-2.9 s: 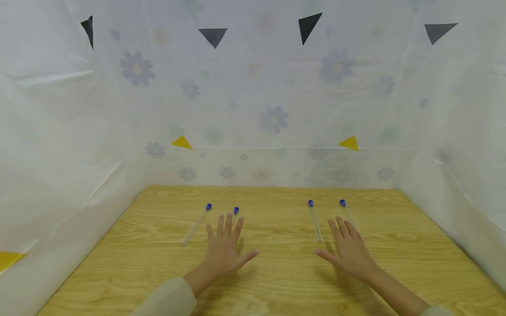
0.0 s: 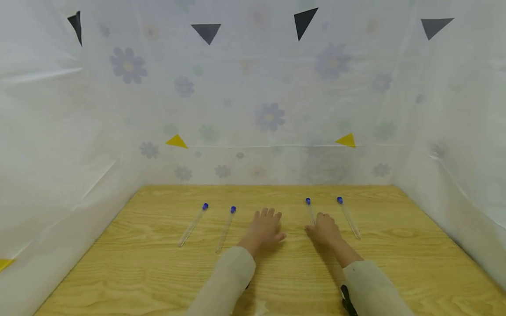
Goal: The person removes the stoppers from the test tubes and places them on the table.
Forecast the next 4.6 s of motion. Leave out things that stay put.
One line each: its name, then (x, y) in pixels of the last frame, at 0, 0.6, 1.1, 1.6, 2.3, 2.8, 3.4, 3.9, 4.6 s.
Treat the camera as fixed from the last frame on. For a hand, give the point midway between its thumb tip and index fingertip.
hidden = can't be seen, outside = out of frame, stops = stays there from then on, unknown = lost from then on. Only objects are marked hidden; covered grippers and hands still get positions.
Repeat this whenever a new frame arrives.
clear test tube: (312, 219) (312, 220) (309, 220) (307, 222) (303, 224) (302, 227) (300, 231) (295, 233) (291, 231)
blue stopper: (308, 201) (306, 201) (300, 203) (294, 206) (285, 211) (282, 215) hidden hidden (270, 229)
left hand: (286, 224) (289, 230) (290, 231) (288, 230) (286, 230) (285, 225) (284, 227) (278, 230) (273, 231)
right hand: (315, 226) (318, 228) (320, 229) (319, 231) (316, 232) (315, 234) (309, 235) (307, 236) (305, 233)

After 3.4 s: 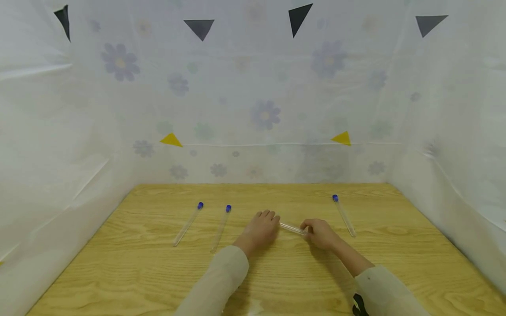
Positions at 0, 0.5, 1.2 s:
left hand: (280, 225) (274, 229) (268, 230)

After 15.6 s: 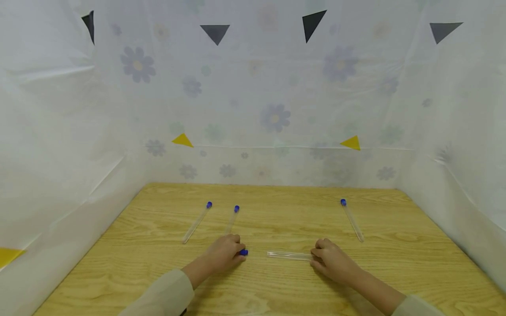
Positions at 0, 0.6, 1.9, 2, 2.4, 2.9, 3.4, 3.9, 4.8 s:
left hand: (247, 255) (250, 255) (271, 239) (273, 239) (277, 239) (283, 240) (292, 239) (302, 241) (311, 244)
right hand: (313, 259) (318, 253) (339, 241) (340, 241) (346, 239) (355, 234) (360, 231) stops

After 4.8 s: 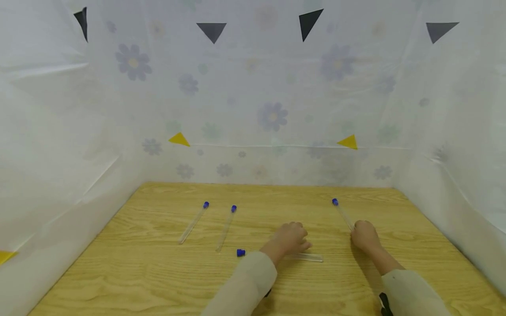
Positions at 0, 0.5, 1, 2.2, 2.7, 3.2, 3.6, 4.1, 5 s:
clear test tube: (348, 220) (346, 221) (343, 222) (335, 225) (329, 228) (325, 229) (322, 231) (318, 231) (313, 230)
blue stopper: (335, 202) (331, 203) (328, 203) (314, 209) (307, 212) (301, 216) hidden hidden (288, 224)
left hand: (308, 244) (314, 241) (320, 236) (315, 233) (312, 227) (306, 226) (301, 227) (295, 226) (289, 228)
right hand: (358, 233) (357, 231) (355, 232) (350, 235) (346, 237) (341, 237) (338, 238) (336, 237) (333, 235)

